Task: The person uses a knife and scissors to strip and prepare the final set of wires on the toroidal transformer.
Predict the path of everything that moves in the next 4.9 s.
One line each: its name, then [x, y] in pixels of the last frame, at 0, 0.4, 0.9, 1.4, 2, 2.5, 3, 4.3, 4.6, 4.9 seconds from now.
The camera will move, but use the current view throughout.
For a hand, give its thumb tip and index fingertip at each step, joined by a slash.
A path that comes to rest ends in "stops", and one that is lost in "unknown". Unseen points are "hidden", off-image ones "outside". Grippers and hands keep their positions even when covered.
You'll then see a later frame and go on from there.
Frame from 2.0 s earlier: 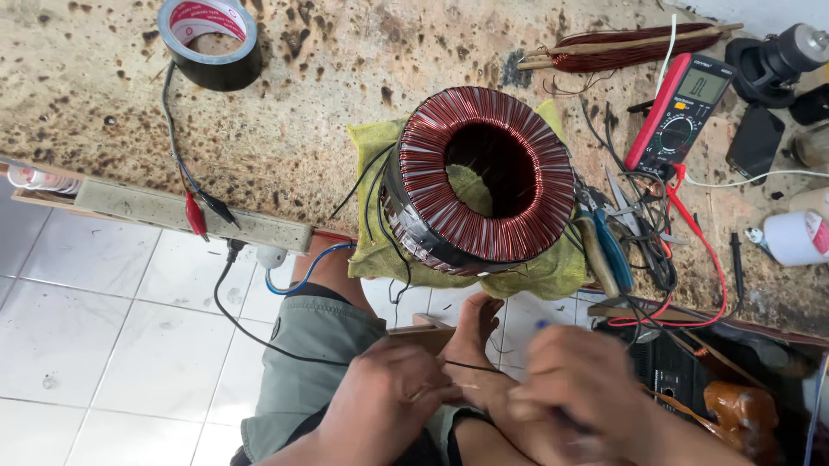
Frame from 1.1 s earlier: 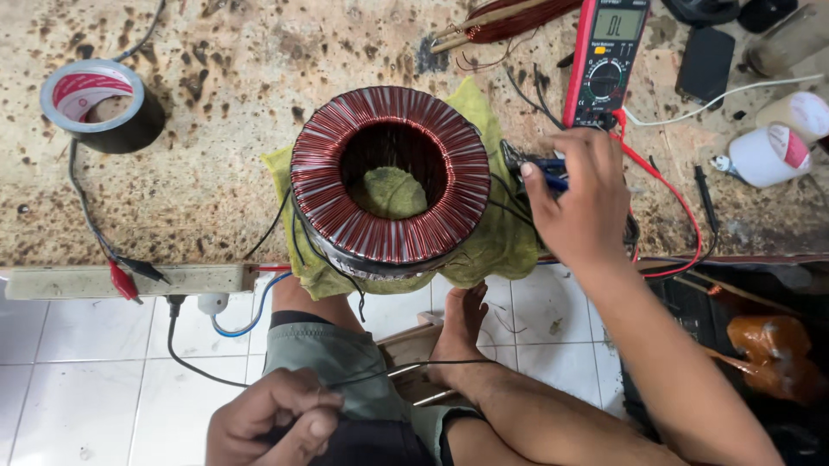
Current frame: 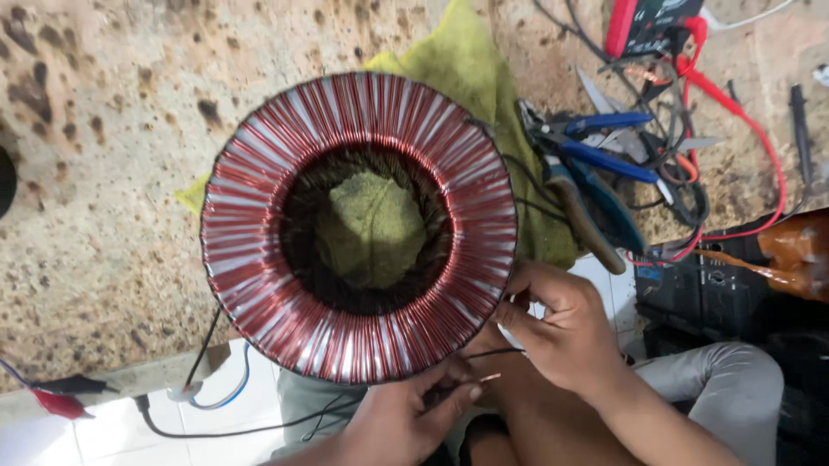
teal-handled combination pliers: [580, 192] [580, 192] [580, 192] [580, 192] [580, 192] [580, 192] [580, 192] [590, 204] [636, 287] outside
thin black lead wire with stripped end: [462, 382] [471, 443] outside [414, 398] [448, 347] [448, 367] [460, 380] [433, 375] stops
left hand: [477, 392]/[474, 392] [484, 457]/[484, 449] outside [418, 398]/[429, 379] [450, 342]/[455, 337] [458, 348]/[469, 350] [458, 360]/[467, 396] [437, 379]/[469, 382] [445, 384]/[474, 386] [439, 382]/[468, 385]
right hand: [491, 300]/[502, 307] [517, 357]/[517, 376] [463, 441]/[469, 446] [491, 325]/[487, 314] [498, 411]/[479, 388] [479, 408]/[463, 392] [499, 407]/[490, 394] [619, 243]/[614, 204] [715, 359]/[668, 290] outside/[598, 455]

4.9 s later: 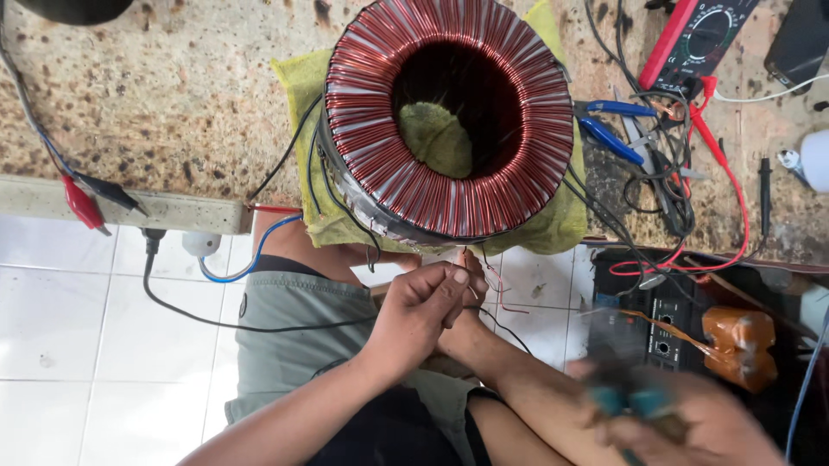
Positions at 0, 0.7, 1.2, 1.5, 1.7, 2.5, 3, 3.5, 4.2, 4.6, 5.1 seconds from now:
teal-handled combination pliers: [626, 395] [517, 360] [522, 372] [534, 374] [533, 372] [581, 337] [591, 284] [567, 366] [612, 208] [578, 163] [539, 306]
thin black lead wire with stripped end: [461, 272] [462, 269] [454, 258] [459, 257] [463, 254] [463, 265] [465, 261] [467, 261] [475, 266] [471, 271] [468, 267]
left hand: [464, 273]/[484, 290] [469, 270]/[489, 286] [465, 241]/[460, 269] [468, 244]/[474, 255] [467, 244]/[459, 275] [474, 263]/[478, 253] [473, 261]/[475, 265] [483, 263]/[493, 258] [494, 262]/[507, 258] [494, 274]/[497, 270] [493, 258]/[500, 250]
right hand: [611, 425]/[576, 389] [518, 385]/[509, 394] [525, 408]/[524, 417] [530, 406]/[495, 340] [539, 411]/[520, 343] [588, 367]/[549, 370] [587, 314]/[562, 308] [580, 405]/[553, 372] [610, 232]/[621, 185] [572, 192]/[597, 140] [531, 306]/[524, 271]

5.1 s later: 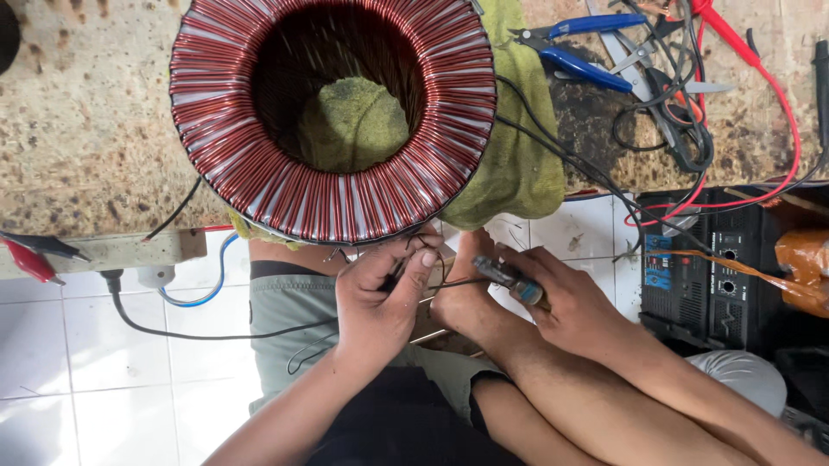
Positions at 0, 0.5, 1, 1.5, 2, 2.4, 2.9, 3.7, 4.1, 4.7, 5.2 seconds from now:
teal-handled combination pliers: [518, 285] [506, 290] [496, 277] [456, 256] [444, 244] [441, 249] [521, 280] [563, 145] stops
thin black lead wire with stripped end: [402, 265] [400, 263] [400, 261] hidden hidden hidden hidden [381, 290] [385, 284] [402, 271] [423, 258]
left hand: [430, 250]/[436, 240] [434, 248]/[441, 241] [436, 245]/[439, 241] [452, 262]/[369, 147] [455, 250]/[368, 175] [419, 259]/[396, 209] [417, 243]/[414, 218] [394, 285]/[386, 278] [406, 275]/[401, 265] [421, 248]/[412, 252] [436, 241]/[420, 259]
right hand: [510, 286]/[495, 249] [511, 291]/[486, 255] [501, 286]/[486, 253] [450, 268]/[444, 239] [428, 249]/[429, 243] [426, 258]/[424, 222] [500, 280]/[495, 254] [473, 201]/[521, 224] [429, 248]/[437, 250] [489, 278]/[478, 296] [449, 245]/[497, 268]

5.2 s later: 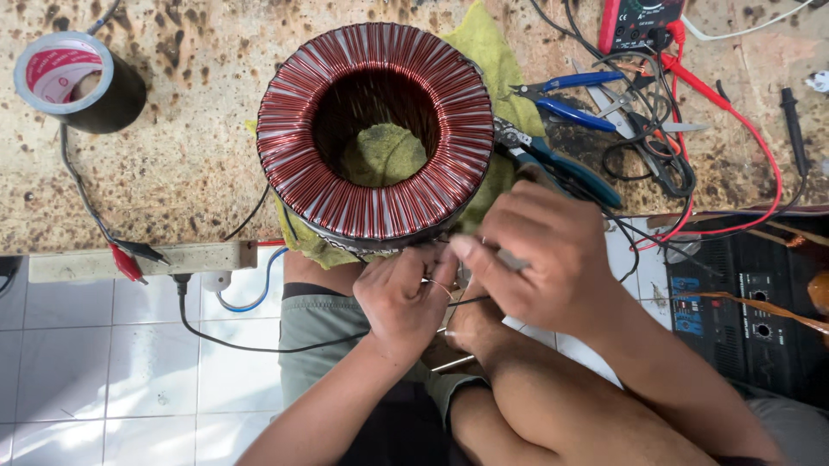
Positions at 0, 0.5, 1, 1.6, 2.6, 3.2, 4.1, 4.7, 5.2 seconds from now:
thin black lead wire with stripped end: [438, 255] [444, 244] [447, 244] [441, 257] [430, 250] [426, 251] [425, 242] [426, 241] hidden
left hand: [450, 248]/[436, 264] [445, 250]/[433, 270] [451, 237]/[458, 286] [452, 236]/[451, 275] [440, 244]/[442, 268] [418, 262]/[398, 230] [434, 244]/[396, 186] [434, 249]/[396, 181] [389, 324]/[409, 285]
right hand: [455, 232]/[493, 254] [455, 233]/[451, 232] [461, 226]/[461, 230] [459, 279]/[450, 280] [427, 250]/[433, 244] [424, 257]/[428, 250] [426, 251]/[444, 249] [422, 250]/[443, 249] [444, 288]/[464, 288]

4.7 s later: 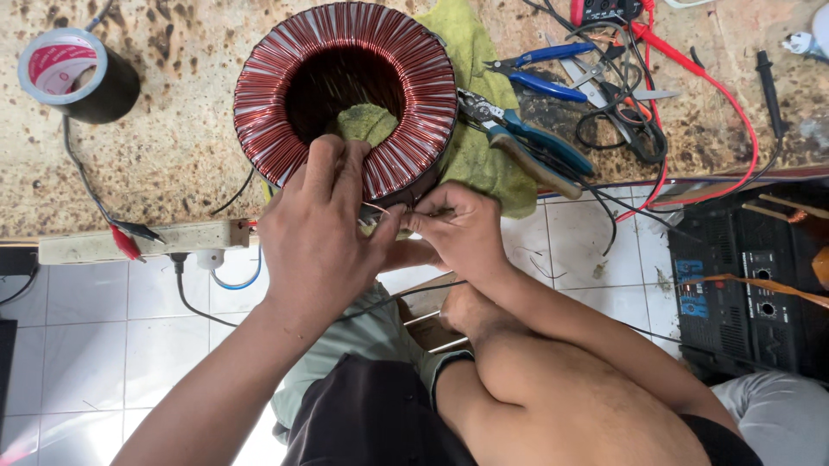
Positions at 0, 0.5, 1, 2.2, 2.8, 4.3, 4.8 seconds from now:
scissors with black and orange handles: [613, 105] [613, 105] [613, 105] [613, 105] [613, 105] [620, 102] [630, 65]
thin black lead wire with stripped end: [407, 214] hidden hidden [313, 42] stops
left hand: [401, 209]/[360, 144] [341, 256]/[363, 227] unknown
right hand: [399, 219]/[419, 218] [413, 248]/[433, 247] [381, 301]/[374, 298] [491, 93]/[502, 74] outside [618, 58]/[630, 48] [623, 85]/[627, 58]

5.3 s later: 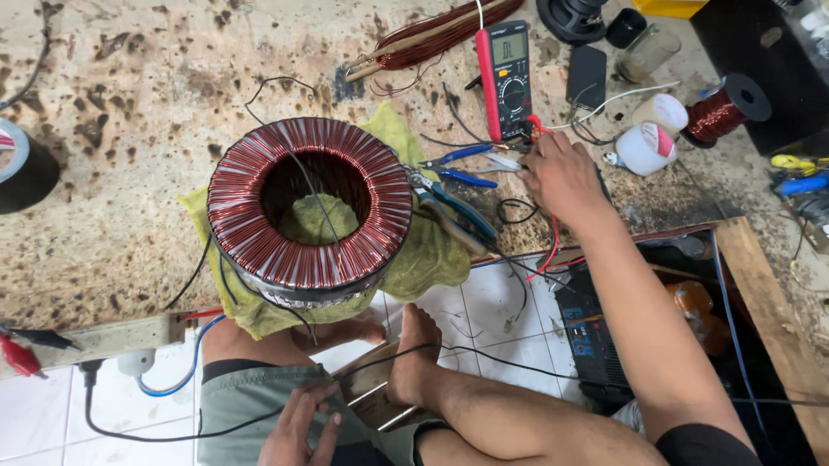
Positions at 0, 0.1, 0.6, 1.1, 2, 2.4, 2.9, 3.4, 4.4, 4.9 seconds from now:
scissors with black and orange handles: [522, 164] [544, 178] [568, 173] [421, 265] [440, 286] [405, 324] [432, 356] [444, 358] [401, 316] [410, 311]
left hand: [336, 413]/[339, 382] [334, 415]/[335, 384] [360, 338]/[373, 335] [373, 304]/[390, 303] [377, 314]/[386, 302] [369, 320]/[386, 305] [376, 321]/[385, 307] [368, 316]/[387, 306] [378, 309]/[387, 304] [380, 307]/[391, 300]
right hand: [526, 174]/[532, 166] [536, 177]/[539, 170] [541, 175]/[546, 195] [384, 283]/[394, 282] [431, 309]/[426, 301] [381, 333]/[390, 317] [413, 364]/[421, 356] [417, 368]/[428, 347] [392, 338]/[387, 295] [406, 321]/[401, 288]

